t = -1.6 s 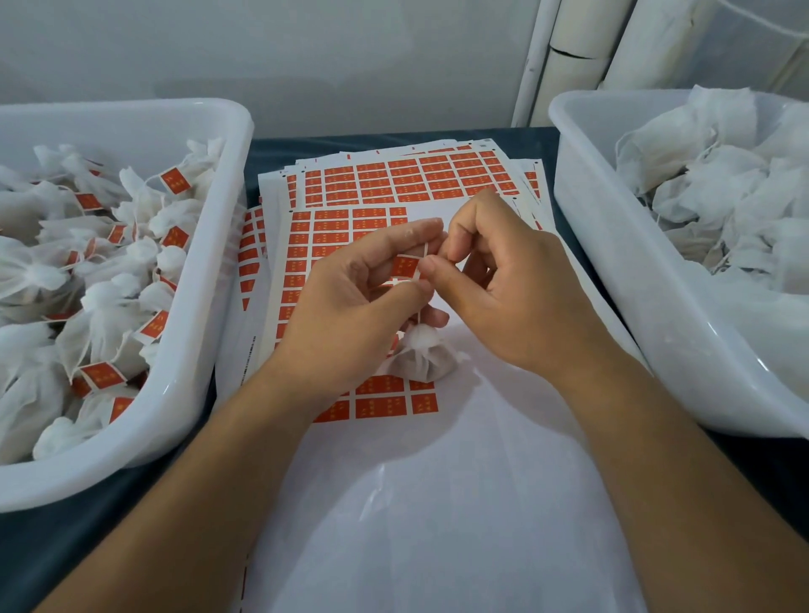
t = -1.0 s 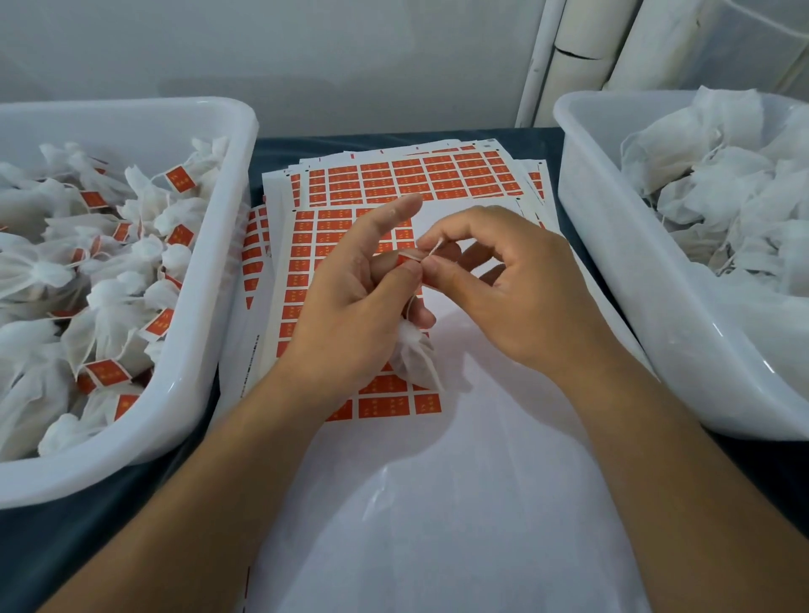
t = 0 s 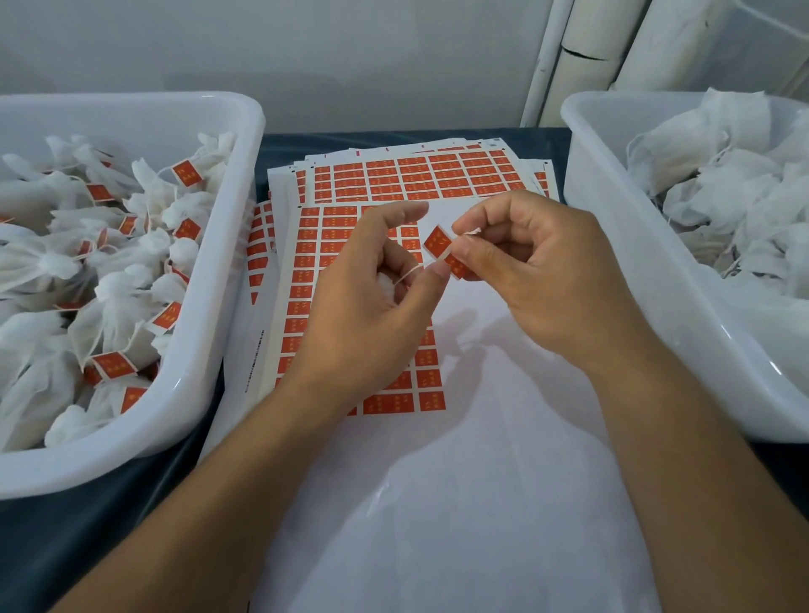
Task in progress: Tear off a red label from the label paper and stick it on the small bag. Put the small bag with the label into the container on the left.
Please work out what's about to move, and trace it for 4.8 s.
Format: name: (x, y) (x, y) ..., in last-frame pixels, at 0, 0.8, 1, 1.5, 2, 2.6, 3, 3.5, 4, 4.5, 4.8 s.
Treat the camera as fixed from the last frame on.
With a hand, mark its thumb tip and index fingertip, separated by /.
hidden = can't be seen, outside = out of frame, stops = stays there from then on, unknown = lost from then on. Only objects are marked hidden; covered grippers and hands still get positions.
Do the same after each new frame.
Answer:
small white drawstring bag: (387, 288) (381, 283) (392, 290) (376, 277) (360, 273) (437, 305) (372, 277) outside hidden hidden hidden
red label: (445, 249) (432, 241) (431, 236) (444, 241) (429, 235) (487, 213) (265, 236) outside hidden hidden hidden
left hand: (448, 257)/(425, 201) (433, 238)/(436, 259) (445, 237)/(428, 230) (431, 231)/(427, 217) (413, 222)/(421, 234) (462, 274)/(448, 245) (403, 242)/(378, 192) outside (33, 104)/(11, 17) (434, 313)/(430, 275) (422, 324)/(413, 283)
right hand: (448, 235)/(453, 222) (444, 225)/(451, 200) (448, 222)/(454, 197) (456, 207)/(472, 195) (437, 222)/(438, 195) (494, 184)/(490, 200) (514, 146)/(490, 134) (491, 181)/(467, 185) (491, 179)/(466, 191) (502, 182)/(490, 197) outside

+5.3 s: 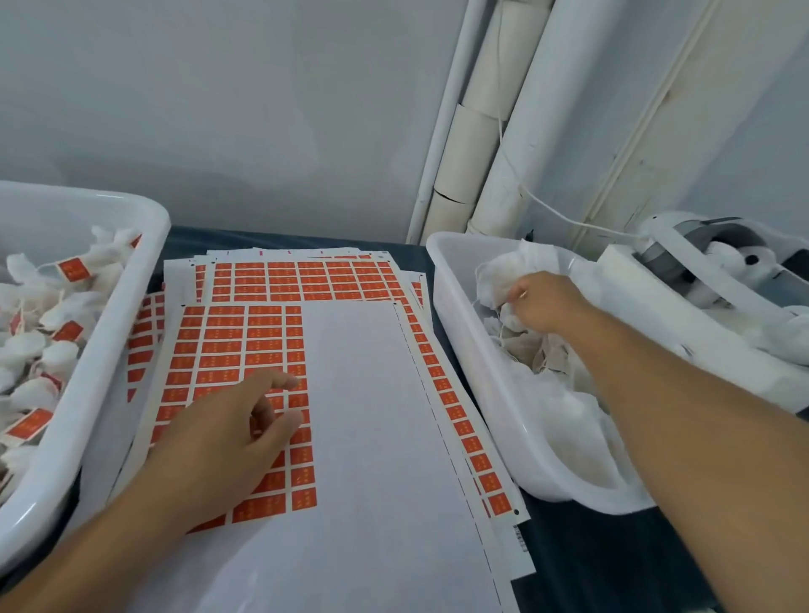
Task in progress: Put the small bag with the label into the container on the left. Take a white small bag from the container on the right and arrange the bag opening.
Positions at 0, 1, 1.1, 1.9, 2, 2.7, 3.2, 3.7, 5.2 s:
small white drawstring bag: (516, 313) (490, 246) (473, 228) (265, 373) (264, 379) (270, 391) (279, 396) (274, 365) (303, 416)
left hand: (301, 415)/(298, 384) (298, 390)/(297, 375) (302, 377)/(304, 362) (257, 347)/(255, 346) (256, 349)/(252, 341) (320, 382)/(289, 365) (319, 402)/(294, 369) (262, 349)/(306, 365) (289, 392)/(300, 451)
right hand: (522, 307)/(508, 306) (528, 166)/(515, 216) (496, 127)/(485, 199) (304, 324)/(298, 351) (310, 330)/(305, 364) (319, 317)/(315, 342) (355, 297)/(345, 316) (304, 326)/(300, 370) (275, 357)/(260, 377)

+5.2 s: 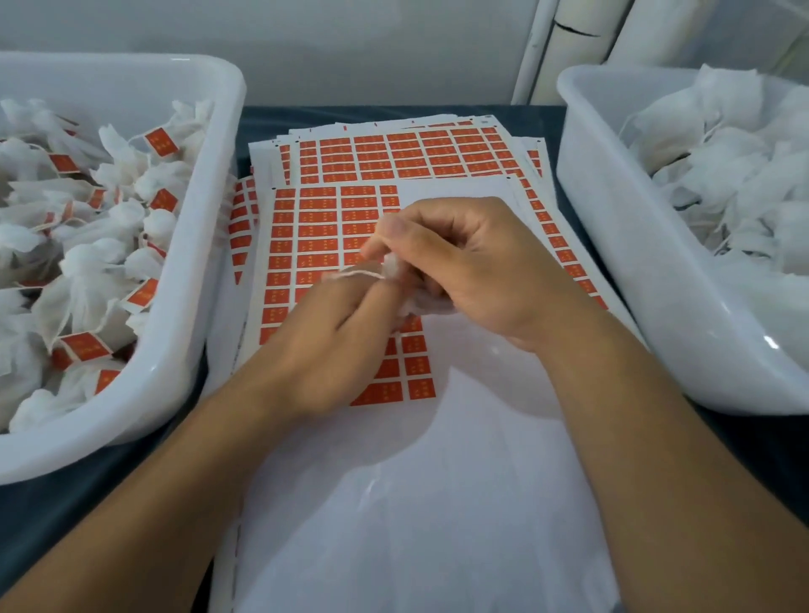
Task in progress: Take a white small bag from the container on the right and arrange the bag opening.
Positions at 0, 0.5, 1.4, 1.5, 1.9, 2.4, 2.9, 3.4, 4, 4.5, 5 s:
small white drawstring bag: (417, 293) (395, 294) (392, 264) (395, 262) (400, 244) (405, 246) (390, 237) (389, 245) (388, 253) (384, 255) (378, 262)
left hand: (400, 264)/(415, 334) (352, 248)/(383, 312) (348, 221)/(394, 253) (350, 208)/(404, 252) (358, 217)/(406, 240) (387, 245)/(406, 246) (369, 209)/(410, 225) (383, 200)/(386, 210) (375, 202)/(382, 212) (365, 226)/(388, 216) (372, 203)/(385, 215)
right hand: (380, 219)/(365, 246) (373, 244)/(374, 246) (360, 274)/(362, 248) (360, 271)/(364, 247) (380, 239)/(390, 237) (380, 252)/(387, 230) (381, 213)/(379, 205) (395, 205)/(377, 217) (399, 216)/(373, 224) (389, 215)/(372, 230) (391, 228)/(369, 236)

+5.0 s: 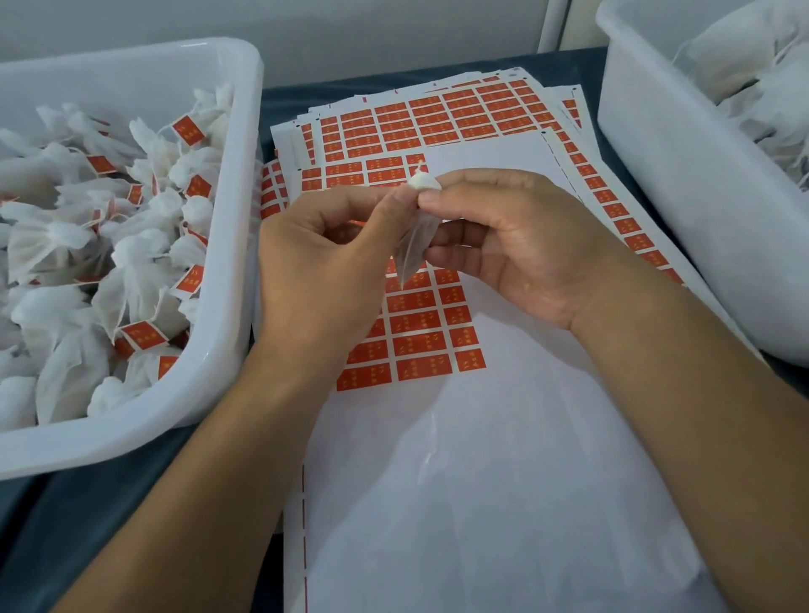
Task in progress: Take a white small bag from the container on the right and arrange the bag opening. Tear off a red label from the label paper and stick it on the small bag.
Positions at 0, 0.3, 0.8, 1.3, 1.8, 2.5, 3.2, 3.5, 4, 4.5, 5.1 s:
small white drawstring bag: (417, 230) (419, 220) (406, 225) (411, 226) (433, 243) (457, 243) (460, 266) stops
red label: hidden hidden hidden hidden hidden (348, 438) (348, 438) (348, 438) (342, 445) (348, 454) (392, 399)
sheet of red labels: (482, 348) (482, 348) (482, 348) (482, 348) (482, 348) (517, 360) (535, 368) (528, 373) (516, 371) (517, 372) (506, 386)
left hand: (408, 166)/(422, 178) (397, 165)/(415, 196) (333, 158)/(362, 179) (310, 143)/(341, 166) (362, 245)/(348, 196) (326, 444)/(302, 412) (351, 453)/(336, 380) (343, 456)/(328, 388) (343, 440)/(312, 385) (356, 448)/(319, 407) (338, 447)/(346, 437)
right hand: (428, 193)/(405, 204) (426, 175)/(406, 192) (379, 236)/(392, 189) (382, 222)/(395, 182) (414, 213)/(425, 188) (430, 257)/(444, 192) (363, 485)/(373, 388) (348, 486)/(359, 402) (360, 462)/(373, 415) (353, 434)/(376, 428) (405, 347)/(407, 376)

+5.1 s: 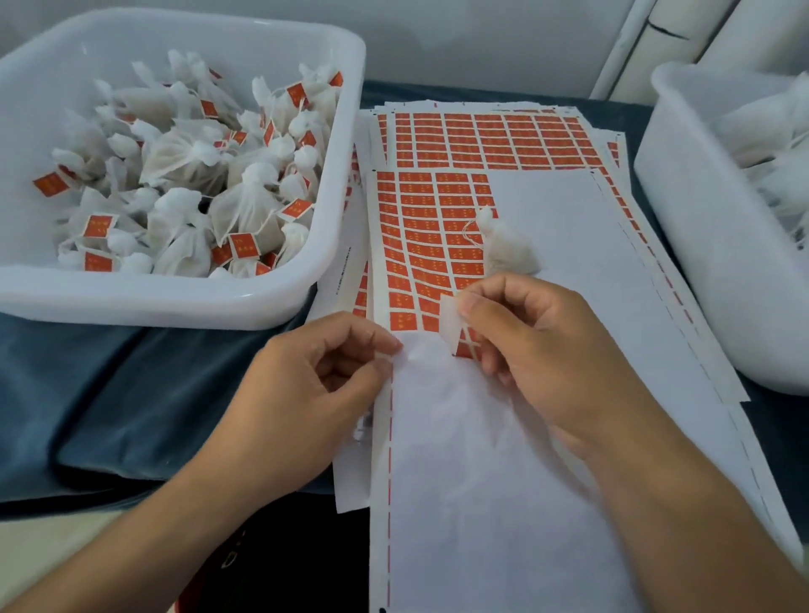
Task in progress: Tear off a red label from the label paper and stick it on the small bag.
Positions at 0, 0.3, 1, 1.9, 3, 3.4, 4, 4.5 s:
small white drawstring bag: (506, 249) (506, 249) (519, 249) (501, 253) (506, 251) (504, 253) (506, 238) (500, 223)
red label: (450, 322) (543, 201) (580, 154) (522, 181) (507, 182) (503, 182) (523, 179) (530, 174)
left hand: (388, 363)/(400, 352) (378, 356)/(380, 316) (533, 199)/(502, 193) (502, 214)/(525, 156) (498, 182)/(516, 140) (501, 183)/(509, 139) (531, 189)/(513, 136) (516, 178)/(511, 165)
right hand: (460, 293)/(455, 317) (565, 180)/(542, 194) (607, 137)/(582, 148) (527, 188)/(537, 176) (502, 187)/(514, 159) (501, 190)/(514, 178) (520, 174)/(526, 164) (533, 156)/(545, 151)

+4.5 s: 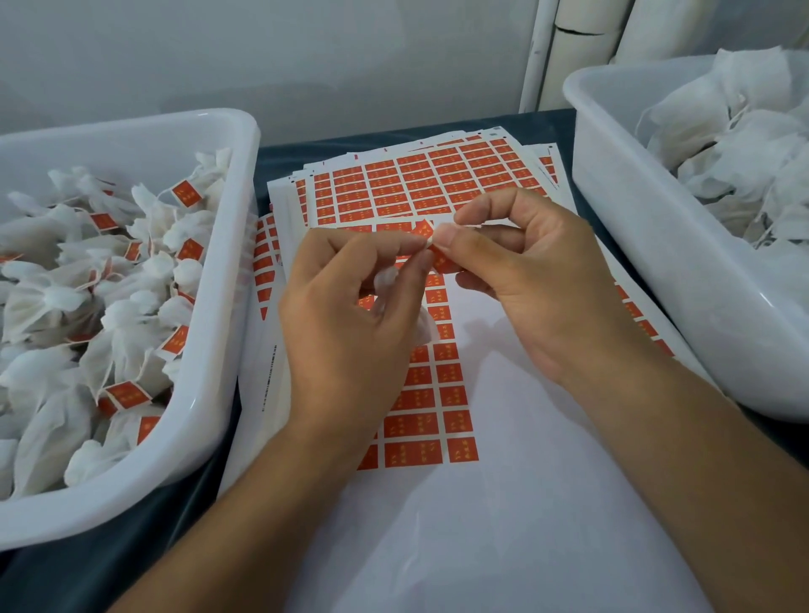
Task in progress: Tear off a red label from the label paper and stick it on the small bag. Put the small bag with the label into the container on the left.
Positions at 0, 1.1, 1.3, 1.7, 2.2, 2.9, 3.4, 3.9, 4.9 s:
small white drawstring bag: (411, 313) (434, 338) (439, 326) (413, 273) outside hidden hidden hidden hidden
red label: (434, 248) (443, 254) (456, 246) (465, 223) (25, 198) hidden hidden hidden hidden
left hand: (424, 250)/(417, 234) (457, 280)/(434, 256) (455, 275)/(435, 263) (435, 241)/(412, 258) outside (257, 110)/(241, 167) (465, 337)/(437, 278) (433, 307)/(401, 253) (412, 301)/(395, 273)
right hand: (437, 221)/(451, 211) (436, 232)/(437, 239) (449, 217)/(450, 229) (461, 194)/(427, 195) (439, 295)/(386, 259) (460, 210)/(439, 242) (510, 6)/outside (754, 86)/(727, 90) (701, 110)/(705, 128)

